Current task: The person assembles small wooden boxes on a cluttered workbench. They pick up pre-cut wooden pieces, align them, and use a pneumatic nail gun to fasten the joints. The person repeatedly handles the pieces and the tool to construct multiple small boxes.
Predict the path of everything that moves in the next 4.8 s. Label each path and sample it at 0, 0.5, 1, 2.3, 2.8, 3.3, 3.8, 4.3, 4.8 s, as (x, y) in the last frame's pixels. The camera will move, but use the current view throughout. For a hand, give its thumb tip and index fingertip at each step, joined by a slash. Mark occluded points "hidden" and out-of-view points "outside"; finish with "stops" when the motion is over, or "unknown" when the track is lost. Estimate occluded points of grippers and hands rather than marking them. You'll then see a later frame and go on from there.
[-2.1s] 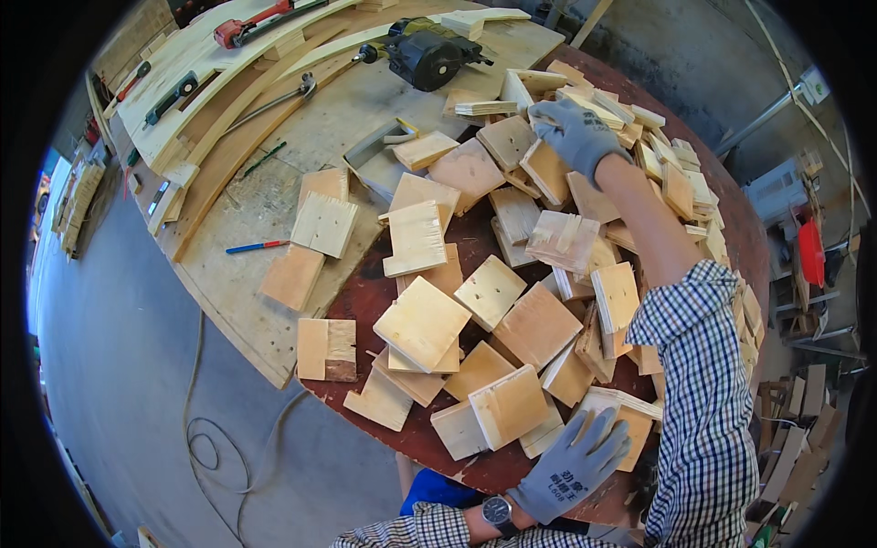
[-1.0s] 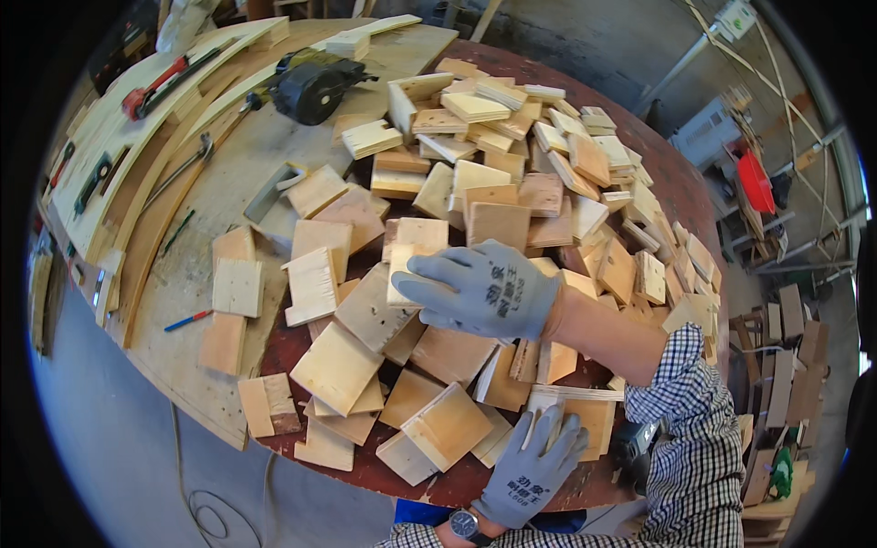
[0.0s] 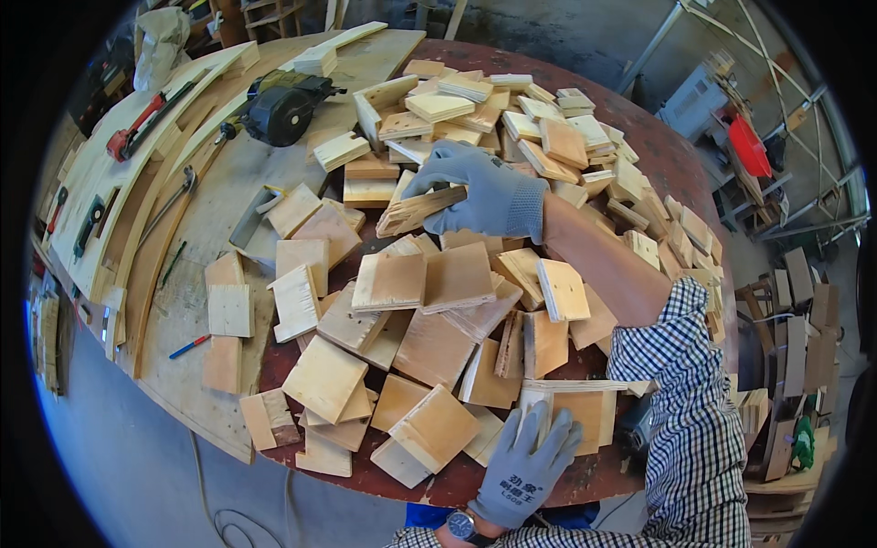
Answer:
pale plywood square with two dark knots: hidden hidden hidden (684, 227) (678, 404) (641, 385) (575, 427) (562, 420) (484, 435)
brown rough-edged plywood square with holes: hidden hidden hidden (685, 213) (686, 373) (658, 340) (621, 292) (640, 310) (640, 310)
tan plywood square with two holes: (422, 210) (449, 250) stops
left hand: (564, 461)/(575, 430) (560, 459)/(569, 433) (555, 463)/(564, 436) (549, 459)/(552, 431) (627, 480)/(586, 385) (635, 389)/(623, 324) (576, 461)/(576, 411) (568, 451)/(521, 358) (426, 468)/(457, 398)
right hand: (432, 231)/(414, 199) (524, 139)/(548, 111) (598, 199)/(602, 187) (689, 246)/(716, 172) (672, 416)/(745, 335) (684, 367)/(655, 297) (613, 308)/(627, 273) (586, 444)/(606, 399) (573, 443)/(589, 397)

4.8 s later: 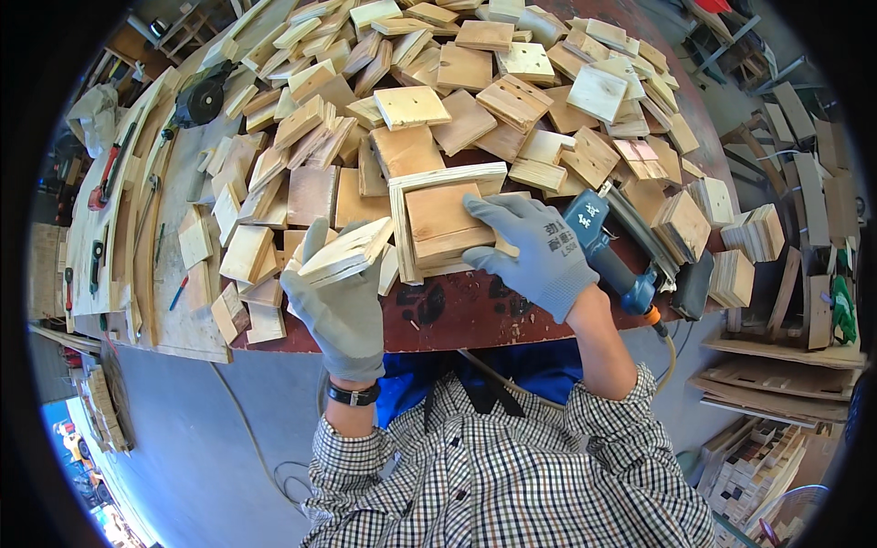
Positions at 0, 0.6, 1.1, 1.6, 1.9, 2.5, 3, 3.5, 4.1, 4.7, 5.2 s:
pale plywood square with two dark knots: (347, 251) (367, 243) (344, 248) (370, 263) (372, 264) (354, 283) (541, 250) (470, 54) (475, 49) stops
smooth orange-brown plywood square: (444, 212) (463, 198) (444, 210) (444, 209) (444, 210) (445, 229) stops
left hand: (278, 280)/(318, 223) (297, 269)/(329, 208) (280, 275)/(310, 219) (309, 278)/(339, 222) (321, 281)/(344, 220) (297, 314)/(313, 229) (468, 303)/(431, 203) (428, 260)/(437, 204) (419, 274)/(430, 219) (421, 284)/(411, 224) unknown
right hand: (473, 255)/(474, 199) (499, 226)/(496, 194) (467, 256)/(474, 210) (464, 265)/(470, 219) (463, 267)/(469, 217) (463, 279)/(533, 200) (534, 257)/(546, 208) (534, 94)/(556, 86) (672, 253)/(699, 193) (692, 233)/(712, 205) (756, 275)/(770, 279)

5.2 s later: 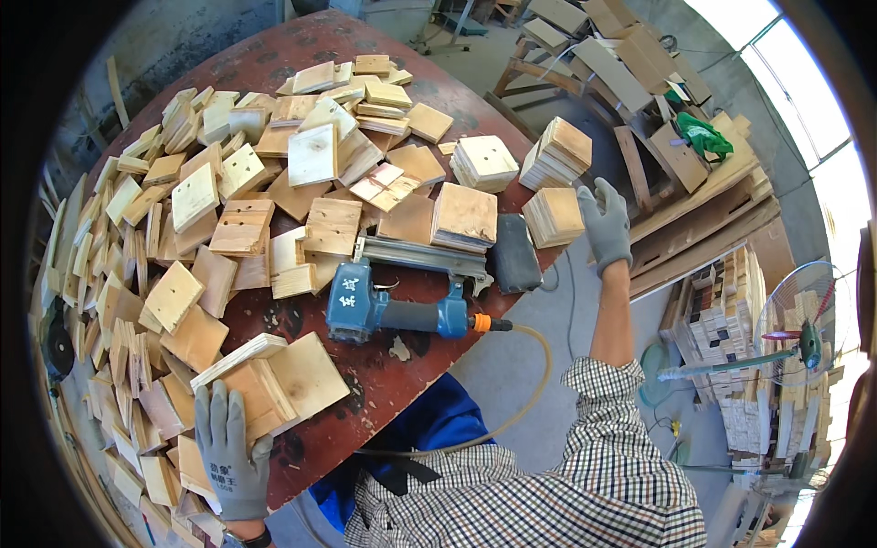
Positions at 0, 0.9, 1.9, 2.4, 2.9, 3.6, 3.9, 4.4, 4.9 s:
thick stacked plywood block: (463, 218) (459, 214) (329, 341) (328, 354) (298, 386) (302, 381) (299, 383) (318, 398) (507, 180)
right hand: (580, 191)/(599, 180) (470, 247)/(473, 177) (376, 359)/(327, 318) (381, 330)/(349, 298) (340, 408)/(293, 356) (356, 400)/(295, 351) (356, 396)/(298, 345) (394, 400)/(343, 316) (526, 202)/(554, 123)

